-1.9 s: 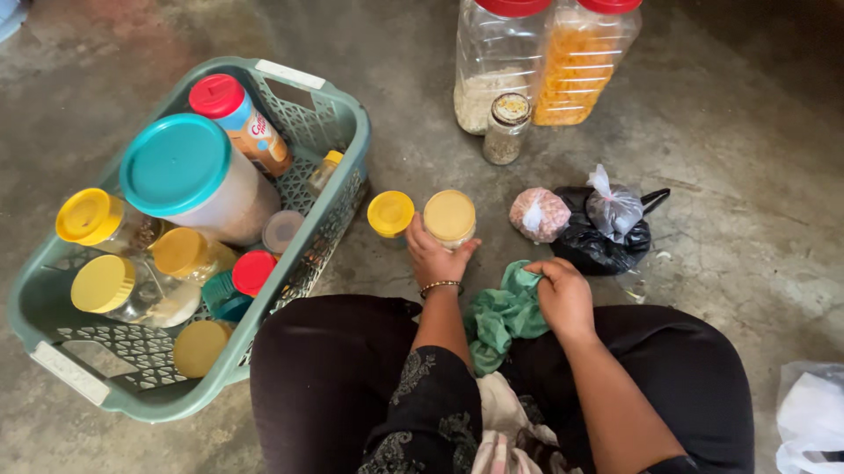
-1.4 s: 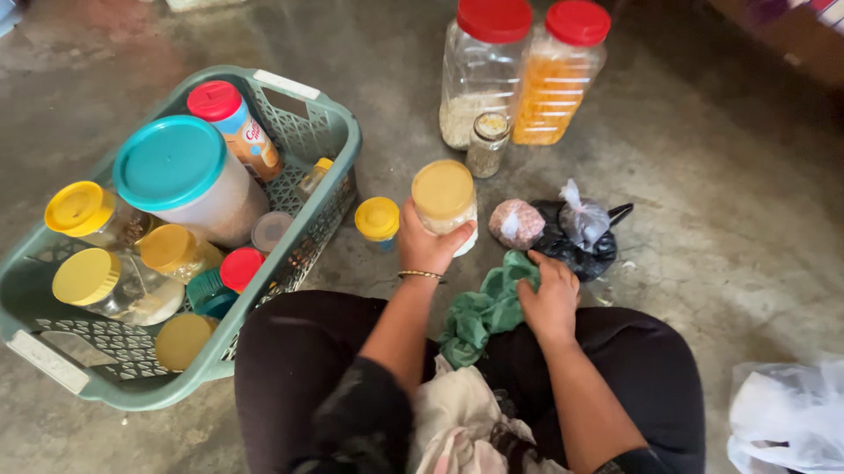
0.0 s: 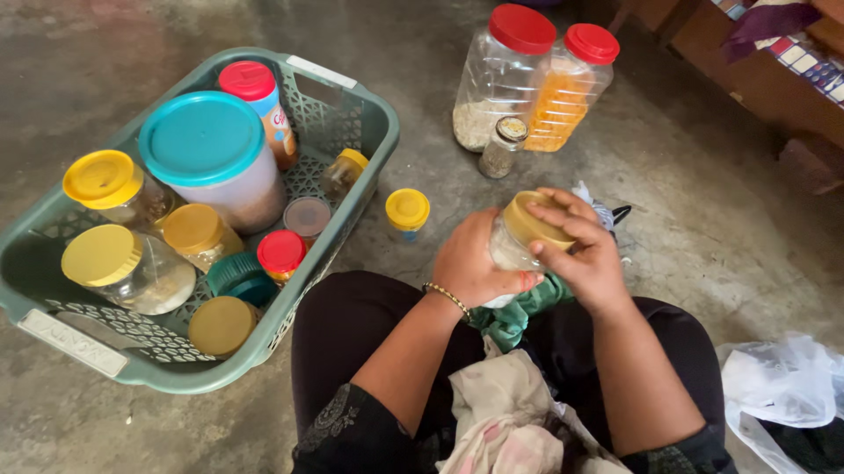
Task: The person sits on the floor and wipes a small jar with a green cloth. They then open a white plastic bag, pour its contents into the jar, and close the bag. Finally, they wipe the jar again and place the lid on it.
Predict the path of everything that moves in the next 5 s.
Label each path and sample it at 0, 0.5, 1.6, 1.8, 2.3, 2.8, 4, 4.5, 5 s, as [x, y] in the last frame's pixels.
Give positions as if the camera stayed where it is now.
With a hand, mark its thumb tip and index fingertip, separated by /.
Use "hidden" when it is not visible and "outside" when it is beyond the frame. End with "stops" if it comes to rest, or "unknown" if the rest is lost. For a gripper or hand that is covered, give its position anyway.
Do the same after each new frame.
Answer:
small clear jar with tan-yellow lid and white contents: [522, 242] [520, 237] [534, 266] [534, 263] [537, 265] [535, 268] [485, 235] [445, 213] [443, 222]
green cloth: [517, 311] [517, 311] [517, 311] [517, 311] [517, 311] [517, 311] [524, 205] [457, 255] [474, 261]
left hand: [536, 280]/[507, 221] [529, 280]/[495, 215] [527, 299]/[535, 235] [528, 299]/[533, 230] [528, 301]/[533, 234] [523, 301]/[528, 237] [476, 227]/[473, 204] [437, 205]/[454, 202] [421, 207]/[454, 202]
right hand: [532, 251]/[533, 211] [528, 252]/[541, 213] [559, 271]/[573, 245] [566, 270]/[581, 238] [550, 297]/[566, 224] [538, 275]/[553, 237] [515, 194]/[527, 171] [455, 253]/[466, 209] [467, 250]/[473, 205]

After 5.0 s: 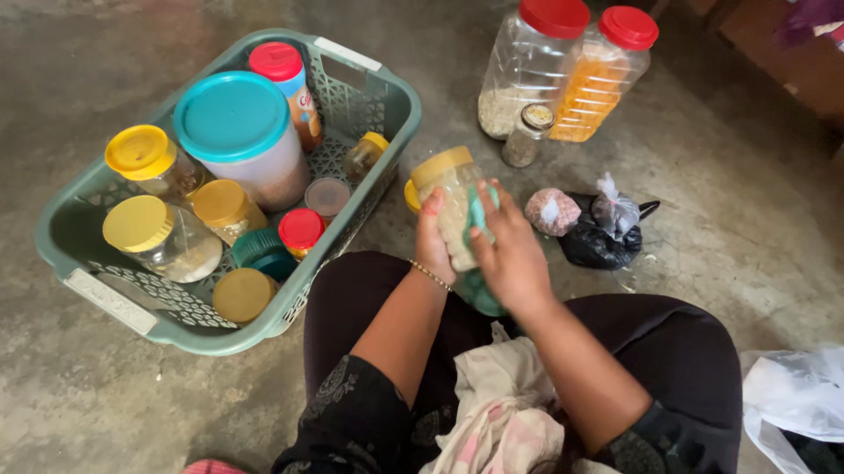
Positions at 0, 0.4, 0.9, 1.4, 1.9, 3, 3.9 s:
small clear jar with tan-yellow lid and white contents: [454, 207] [463, 215] [462, 208] [475, 210] [462, 203] [484, 227] [456, 204]
green cloth: [480, 244] [481, 255] [479, 258] [503, 271] [567, 241] [508, 212] [475, 241]
left hand: [432, 191]/[466, 188] [448, 195]/[474, 194] [441, 192]/[469, 186] [432, 197]/[478, 184] [433, 186]/[466, 183] [476, 210]/[496, 213] [440, 191]/[459, 188]
right hand: [475, 234]/[483, 190] [471, 194]/[488, 151] [485, 226]/[490, 187] [541, 213]/[510, 203] [614, 232]/[607, 200] [492, 239]/[512, 208] [476, 264]/[484, 250]

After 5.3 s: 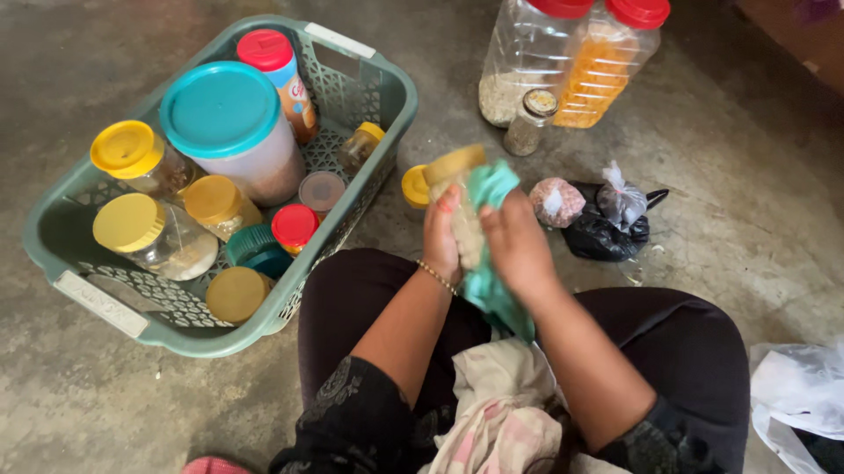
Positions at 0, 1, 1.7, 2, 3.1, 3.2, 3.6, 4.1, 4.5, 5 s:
small clear jar with tan-yellow lid and white contents: [466, 204] [480, 206] [487, 217] [456, 192] [443, 188] [448, 187] [459, 193] [490, 218] [452, 193] [467, 194]
green cloth: [491, 237] [493, 245] [520, 242] [471, 232] [487, 271] [504, 266] [477, 236] [504, 230] [474, 228] [487, 232]
left hand: [451, 189]/[470, 185] [473, 188]/[487, 186] [465, 202]/[497, 199] [438, 182]/[455, 182] [415, 173]/[418, 168] [424, 178]/[427, 167] [436, 187]/[455, 180] [468, 196]/[494, 192] [429, 179]/[452, 172] [443, 183]/[472, 173]
right hand: [484, 215]/[490, 195] [484, 203]/[502, 193] [526, 162]/[516, 156] [474, 239]/[489, 202] [502, 260]/[511, 247] [526, 246]/[526, 232] [472, 242]/[473, 184] [518, 152]/[548, 130] [472, 255]/[479, 225] [496, 210]/[507, 184]

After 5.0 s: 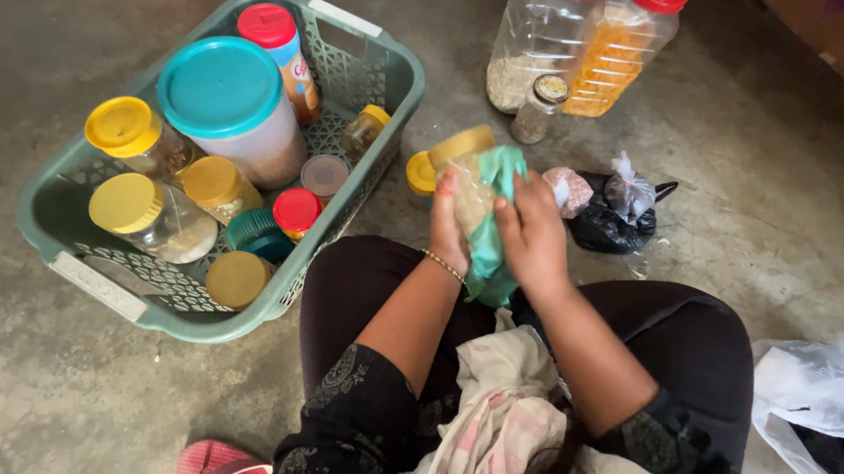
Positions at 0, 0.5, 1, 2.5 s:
right hand: [501, 202]/[512, 175] [504, 189]/[515, 153] [495, 239]/[501, 212] [511, 193]/[513, 175]

